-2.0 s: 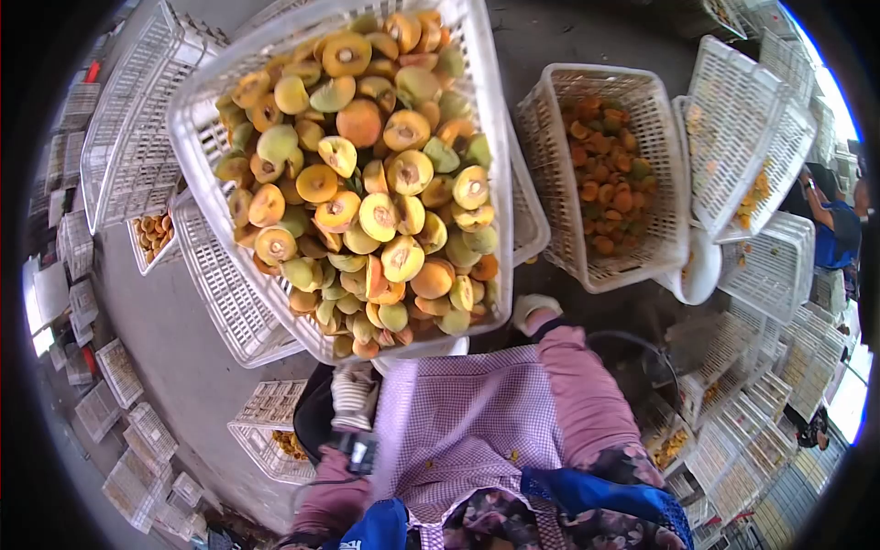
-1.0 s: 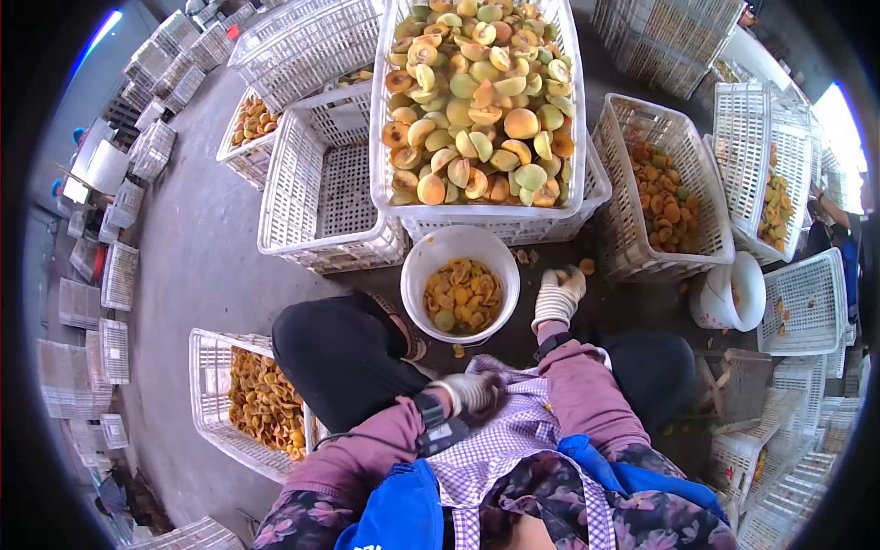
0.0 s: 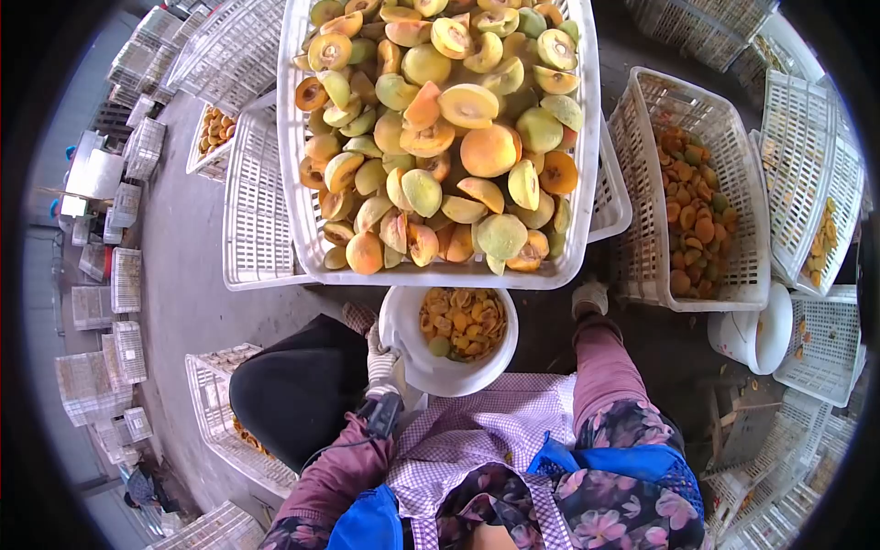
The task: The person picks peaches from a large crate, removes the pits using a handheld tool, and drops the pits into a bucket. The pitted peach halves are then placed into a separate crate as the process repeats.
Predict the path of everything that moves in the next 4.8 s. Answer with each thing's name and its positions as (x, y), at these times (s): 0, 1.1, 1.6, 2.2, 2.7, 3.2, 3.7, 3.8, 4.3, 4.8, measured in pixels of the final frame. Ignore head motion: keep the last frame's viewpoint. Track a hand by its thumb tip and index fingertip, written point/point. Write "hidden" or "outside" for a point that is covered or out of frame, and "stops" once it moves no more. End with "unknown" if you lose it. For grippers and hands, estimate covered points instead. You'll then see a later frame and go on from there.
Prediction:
metal pitting tool: hidden hidden hidden hidden hidden hidden (401, 212) (389, 350) (383, 368) (358, 213)
handful of orange peach pieces: hidden (622, 318) (482, 85) hidden hidden hidden hidden hidden hidden hidden
green peach half: hidden hidden hidden (339, 251) (358, 254) (365, 255) (352, 257) (333, 273) (383, 333) (344, 326)
left hand: (401, 352)/(378, 325) (461, 345)/(459, 344) (322, 219)/(347, 209) (316, 246)/(337, 215) (338, 252)/(355, 220) (344, 251)/(361, 220) (332, 250)/(341, 226) (315, 269)/(327, 243) (368, 340)/(393, 322) (318, 305)/(338, 309)
right hand: (584, 288)/(589, 283) (617, 310)/(610, 289) (539, 49)/(544, 17) (476, 52)/(502, 3) (490, 196)/(526, 182) (462, 188)/(503, 170) (441, 215)/(542, 168) (410, 435)/(410, 387) (363, 365)/(387, 344) (346, 248)/(362, 211)

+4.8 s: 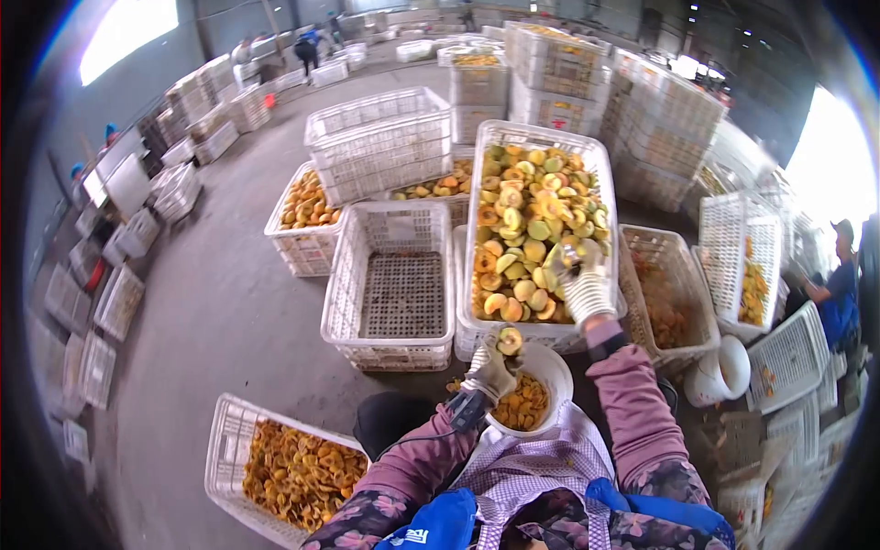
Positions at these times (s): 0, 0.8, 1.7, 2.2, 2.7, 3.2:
metal pitting tool: (569, 261) (548, 391) (541, 396) (536, 370) (534, 390) (535, 389)
green peach half: (510, 341) (546, 375) (435, 294) hidden hidden hidden
orange peach half: hidden hidden (506, 300) (537, 350) (539, 367) (430, 279)
left hand: (494, 328)/(508, 330) (534, 363)/(546, 365) (478, 305)/(472, 295) (520, 343)/(524, 339) (528, 351)/(535, 357) (514, 303)/(511, 289)
right hand: (559, 276)/(569, 262) (550, 394)/(558, 390) (541, 394)/(537, 410) (535, 375)/(539, 368) (532, 398)/(539, 389) (536, 389)/(533, 403)

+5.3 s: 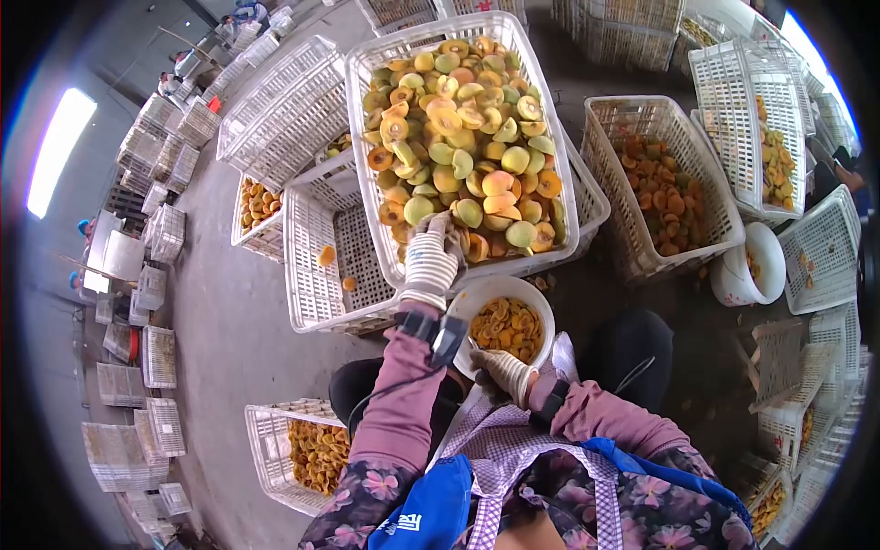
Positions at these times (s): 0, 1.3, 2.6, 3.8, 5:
metal pitting tool: (476, 348) (469, 339) (480, 318) (471, 294) (471, 329)
yellow peach half: hidden hidden (470, 297) (369, 270) hidden
orange peach half: hidden hidden hidden (460, 275) (360, 256)
left hand: (443, 242)/(440, 216) (372, 227)/(377, 214) (445, 288)/(460, 283) (438, 273)/(454, 261) (409, 261)/(402, 255)
right hand: (473, 354)/(474, 367) (470, 341)/(469, 361) (471, 327)/(475, 326) (467, 302)/(481, 291) (469, 333)/(464, 353)

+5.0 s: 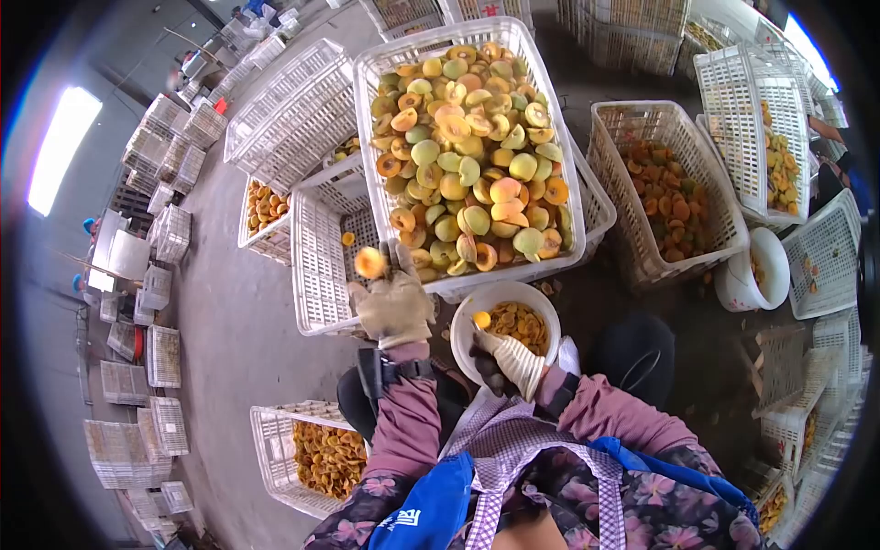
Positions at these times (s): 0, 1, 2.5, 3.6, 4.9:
metal pitting tool: (478, 334) (480, 299) (497, 340) (471, 341) (475, 335)
left hand: (417, 267)/(410, 261) (430, 280)/(435, 268) (453, 224)/(450, 207) (443, 286)/(459, 298) (438, 298)/(457, 298)
right hand: (476, 338)/(471, 358) (475, 314)/(482, 307) (494, 336)/(492, 355) (469, 342)/(468, 358) (470, 339)/(487, 322)

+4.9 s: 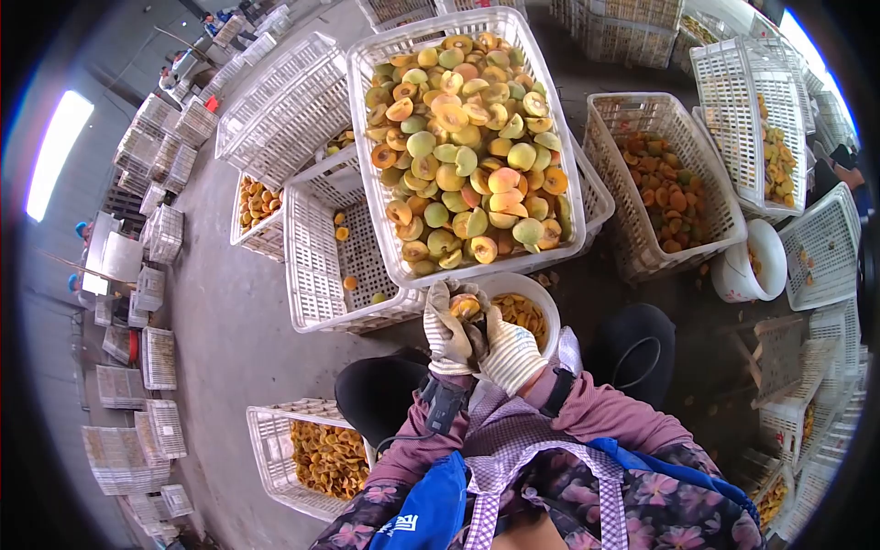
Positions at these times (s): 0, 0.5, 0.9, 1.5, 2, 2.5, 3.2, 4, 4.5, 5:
metal pitting tool: (476, 329) (473, 327) (470, 326) (469, 332) (492, 312) (481, 304) (476, 341) (484, 304) (484, 337) (495, 336)
yellow-orange peach half: (465, 307) (462, 307) (461, 310) (317, 248) hidden hidden hidden hidden hidden hidden
orange peach half: hidden hidden hidden hidden hidden (458, 295) (474, 323) (368, 289) hidden hidden
yellow peach half: hidden hidden hidden hidden hidden hidden hidden (470, 295) (475, 320) (315, 254)
left hand: (437, 291)/(457, 290) (439, 286)/(447, 286) (445, 291)/(448, 283) (358, 235)/(376, 225) (403, 218)/(403, 208) (435, 280)/(466, 281) (442, 286)/(464, 298) (443, 285)/(465, 276) (443, 292)/(469, 306) (403, 230)/(398, 216)
right hand: (471, 333)/(488, 315) (468, 337)/(475, 327) (464, 344)/(461, 329) (461, 330)/(468, 357) (487, 316)/(481, 323) (475, 319)/(486, 307) (469, 347)/(474, 368) (475, 319)/(486, 303) (475, 348)/(482, 344) (495, 332)/(496, 353)

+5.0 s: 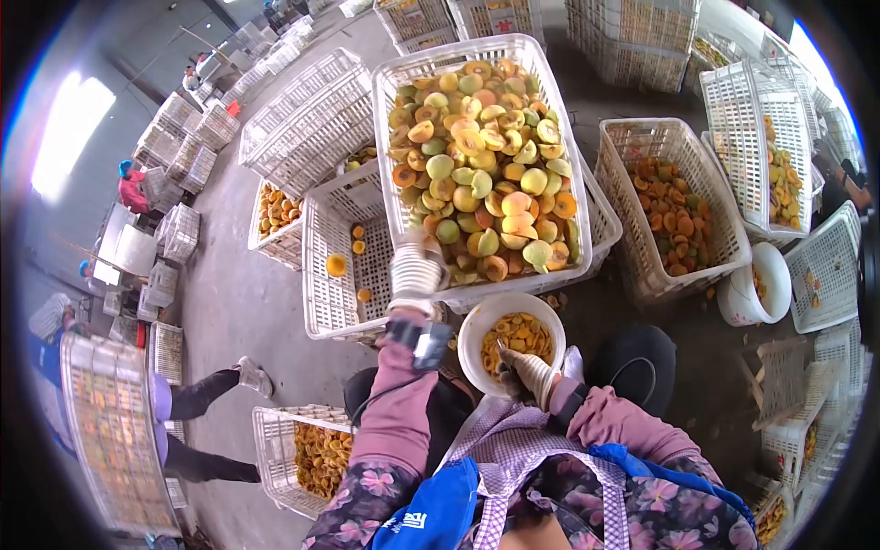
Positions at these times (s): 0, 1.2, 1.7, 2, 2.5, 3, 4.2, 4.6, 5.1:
metal pitting tool: (502, 351) (485, 327) (478, 337) (484, 349) (494, 336) (486, 325) (479, 342) stops
yellow peach half: hidden (464, 316) (462, 320) (474, 329) (362, 281) hidden hidden hidden hidden
yellow-green peach half: hidden hidden hidden hidden hidden (475, 313) (468, 328) stops
left hand: (420, 247)/(416, 233) (456, 318)/(471, 307) (479, 327)/(465, 309) (467, 316)/(484, 317) (457, 263)/(449, 243) (447, 292)/(471, 296) (444, 305)/(463, 312) (430, 301)/(455, 311) (449, 306)/(459, 319)
right hand: (502, 347)/(503, 367) (477, 336)/(477, 331) (474, 345)/(475, 350) (468, 354)/(465, 368) (492, 338)/(490, 357) (478, 331)/(494, 318) (475, 354)/(489, 341) (472, 351)/(481, 320) (464, 359)/(474, 351)

